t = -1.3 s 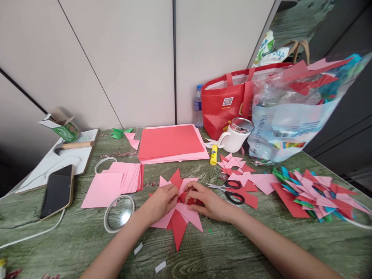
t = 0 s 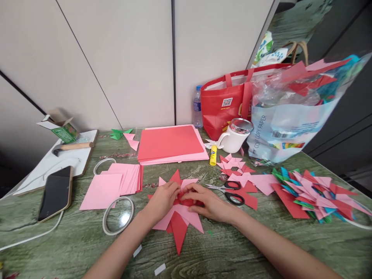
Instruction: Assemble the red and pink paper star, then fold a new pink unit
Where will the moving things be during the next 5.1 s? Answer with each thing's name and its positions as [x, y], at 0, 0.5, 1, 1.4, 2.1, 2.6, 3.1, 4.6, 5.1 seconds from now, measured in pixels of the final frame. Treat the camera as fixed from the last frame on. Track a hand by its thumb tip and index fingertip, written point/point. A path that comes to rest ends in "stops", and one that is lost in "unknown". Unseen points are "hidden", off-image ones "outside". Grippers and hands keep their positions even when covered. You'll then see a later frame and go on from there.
left hand: [177, 189]/[180, 195] [178, 193]/[183, 196] [180, 194]/[186, 193] [179, 194]/[186, 194] [181, 196]/[186, 196] [180, 192]/[182, 197] [178, 189]/[180, 196] [178, 193]/[178, 197] [175, 195]/[181, 197]

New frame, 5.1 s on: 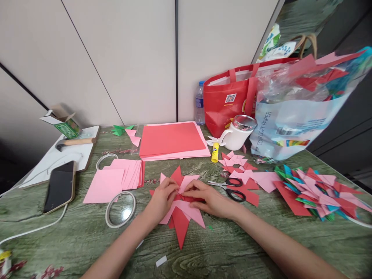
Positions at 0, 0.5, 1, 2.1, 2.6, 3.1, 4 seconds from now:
left hand: [176, 190]/[182, 193] [179, 198]/[184, 200] [181, 206]/[187, 202] [180, 219]/[184, 206] [179, 211]/[186, 202] [179, 209]/[187, 200] [173, 214]/[188, 204]

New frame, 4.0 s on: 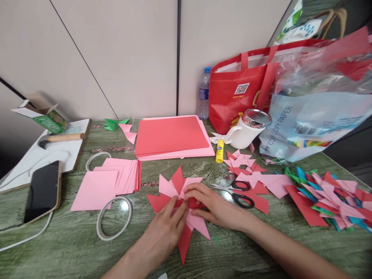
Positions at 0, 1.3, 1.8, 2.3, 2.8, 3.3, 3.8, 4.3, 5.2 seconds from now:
right hand: [193, 213]/[184, 203] [195, 215]/[183, 193] [195, 215]/[183, 193] [195, 215]/[182, 193] [196, 214]/[182, 193] [194, 217]/[182, 197] [193, 219]/[178, 199] [194, 217]/[181, 199] [194, 218]/[186, 200]

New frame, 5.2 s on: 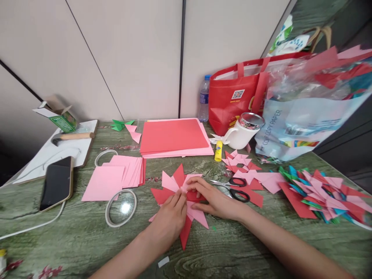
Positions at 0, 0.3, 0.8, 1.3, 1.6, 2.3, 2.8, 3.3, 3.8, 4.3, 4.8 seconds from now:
left hand: [182, 214]/[187, 203] [181, 210]/[188, 206] [176, 203]/[183, 190] [176, 200]/[178, 192] [178, 201]/[183, 201] [178, 199]/[184, 196] [178, 199]/[182, 193] [177, 201]/[181, 202] [179, 203]/[184, 202] [178, 199]/[185, 192] [179, 196]/[181, 196]
right hand: [194, 207]/[186, 192] [193, 208]/[189, 202] [190, 208]/[181, 199] [192, 207]/[183, 195] [192, 207]/[184, 204] [192, 208]/[181, 199] [192, 208]/[184, 193] [193, 207]/[180, 203] [192, 207]/[181, 199] [192, 206]/[182, 201] [193, 206]/[184, 204]

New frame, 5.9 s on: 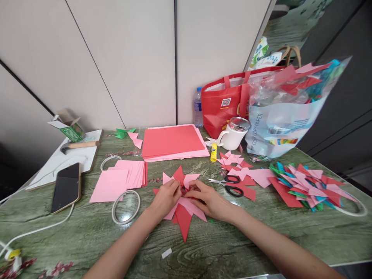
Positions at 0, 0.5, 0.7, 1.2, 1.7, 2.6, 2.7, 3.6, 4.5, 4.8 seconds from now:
left hand: [179, 188]/[182, 190] [178, 186]/[182, 188] [177, 185]/[181, 186] [177, 184]/[180, 187] [182, 189]/[185, 187] [178, 194]/[182, 186] [177, 195]/[182, 186] [182, 200]/[184, 185] [182, 201]/[181, 182] [183, 201]/[184, 187]
right hand: [192, 200]/[184, 199] [193, 201]/[184, 191] [193, 201]/[184, 191] [192, 200]/[182, 191] [192, 199]/[180, 192] [191, 200]/[179, 189] [191, 199]/[179, 187] [183, 216]/[179, 189] [186, 199]/[180, 193] [183, 194]/[180, 189]

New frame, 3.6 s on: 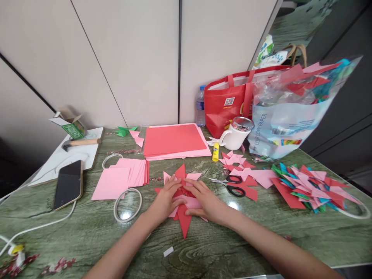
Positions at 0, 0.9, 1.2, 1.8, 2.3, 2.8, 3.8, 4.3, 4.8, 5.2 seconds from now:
left hand: [183, 199]/[186, 185] [184, 200]/[183, 182] [184, 200]/[186, 186] [185, 201]/[185, 183] [185, 200]/[188, 188] [185, 201]/[187, 190] [183, 200]/[181, 178] [163, 175]/[160, 167] [167, 180]/[170, 174] [168, 181]/[169, 173]
right hand: [185, 215]/[181, 188] [188, 198]/[182, 193] [185, 193]/[182, 189] [184, 185]/[184, 189] [184, 184]/[185, 187] [183, 182]/[184, 183] [186, 199]/[180, 191] [189, 202]/[181, 191] [189, 201]/[181, 188] [194, 192]/[185, 180]

